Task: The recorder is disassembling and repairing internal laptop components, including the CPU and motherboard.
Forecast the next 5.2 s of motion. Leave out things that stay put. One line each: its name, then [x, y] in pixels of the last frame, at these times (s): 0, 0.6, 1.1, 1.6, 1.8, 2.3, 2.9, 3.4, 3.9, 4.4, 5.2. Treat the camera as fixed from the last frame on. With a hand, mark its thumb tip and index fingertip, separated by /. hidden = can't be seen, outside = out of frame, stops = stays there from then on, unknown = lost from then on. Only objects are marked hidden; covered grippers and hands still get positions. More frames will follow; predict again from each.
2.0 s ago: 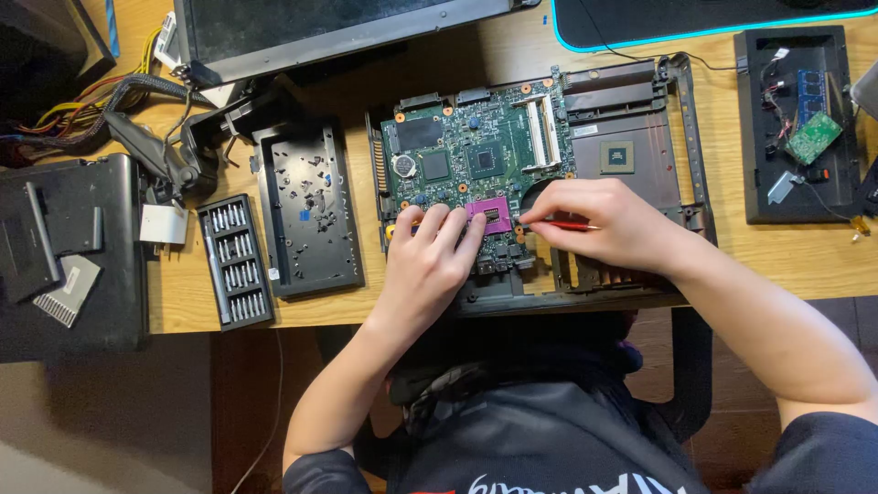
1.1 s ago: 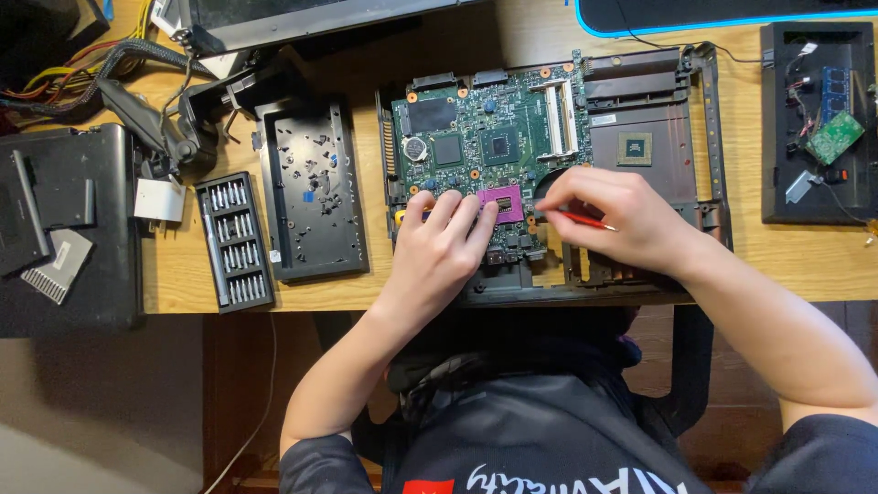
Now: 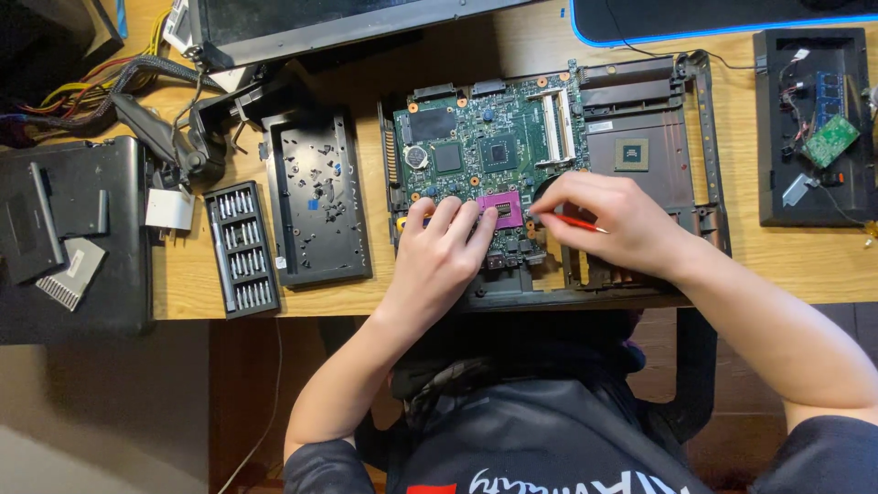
yellow and blue screwdriver: [403, 222] [403, 224] [401, 224] [400, 224] [401, 224] [401, 224] [401, 224] [396, 224] [385, 228] [400, 228] [398, 230]

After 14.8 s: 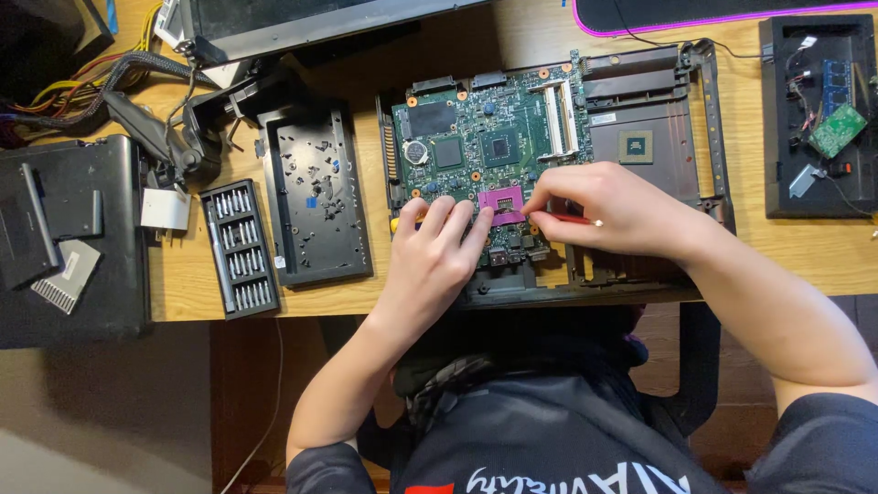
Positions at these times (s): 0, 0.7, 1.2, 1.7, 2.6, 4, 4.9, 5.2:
yellow and blue screwdriver: [395, 224] [395, 224] [397, 225] [396, 225] [396, 225] [372, 231] hidden hidden
left hand: [471, 241]/[483, 207] [471, 241]/[485, 207] [470, 241]/[484, 207] [472, 243]/[484, 207] [471, 242]/[485, 205] [447, 239]/[460, 208] stops

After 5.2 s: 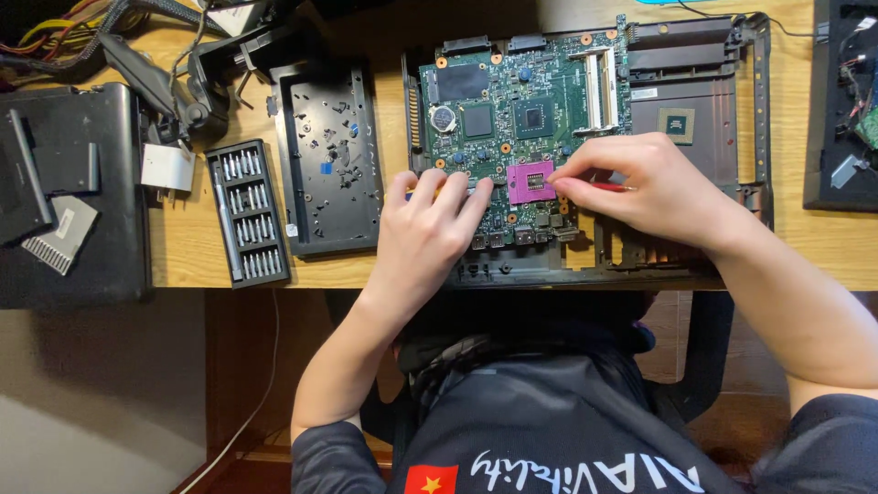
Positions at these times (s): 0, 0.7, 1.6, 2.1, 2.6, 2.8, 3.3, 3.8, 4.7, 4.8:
red precision screwdriver: [594, 184] [594, 183] [603, 186] [577, 172] [537, 185] [526, 215] [624, 256] [742, 71] [718, 88] [723, 82]
yellow and blue screwdriver: hidden hidden hidden [421, 194] [491, 234] [520, 250] [598, 294] [737, 105] [691, 87] [691, 87]
left hand: [469, 209]/[483, 178] [493, 214]/[511, 181] [486, 215]/[504, 179] [421, 204]/[450, 164] [415, 219]/[437, 185] [415, 218]/[439, 186] [586, 293]/[582, 283] [496, 223]/[487, 193] [522, 237]/[509, 238] [526, 236]/[521, 233]
right hand: [563, 190]/[560, 178] [574, 198]/[564, 178] [575, 196]/[568, 181] [585, 205]/[573, 190] [521, 244]/[517, 208] [514, 282]/[503, 234] [580, 306]/[587, 253] [735, 112]/[741, 86] [669, 152]/[689, 112] [679, 168]/[683, 125]

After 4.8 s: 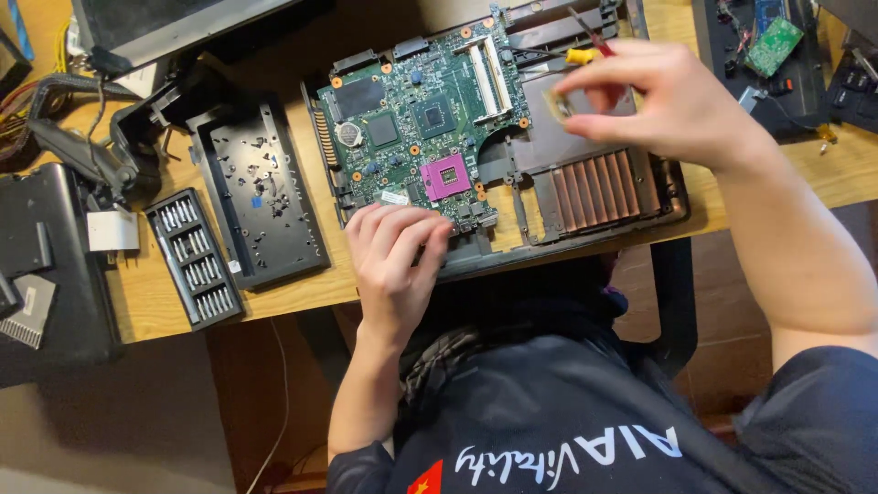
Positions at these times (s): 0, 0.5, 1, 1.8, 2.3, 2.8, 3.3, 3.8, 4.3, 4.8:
red precision screwdriver: [597, 40] [511, 131] [536, 104] [466, 127] [469, 125] [513, 112] [479, 174] [480, 160] [484, 166] [453, 159]
square CPU chip: [558, 106] [500, 169] [468, 156] [445, 171] [443, 167] stops
left hand: [445, 224]/[436, 222] [482, 179]/[483, 170] [457, 178]/[457, 171] [440, 211]/[434, 174] [444, 215]/[437, 176] [481, 217]/[454, 167] [478, 235]/[449, 180] [476, 233]/[449, 182] [509, 253]/[463, 190] [508, 252]/[462, 191]
right hand: [579, 130]/[576, 87] [525, 154]/[503, 174] [478, 179]/[473, 126] [467, 193]/[442, 150] [468, 189]/[452, 148] [485, 142]/[468, 111] [492, 188]/[478, 168] [487, 180]/[481, 159] [474, 174]/[459, 159] [447, 166]/[440, 155]

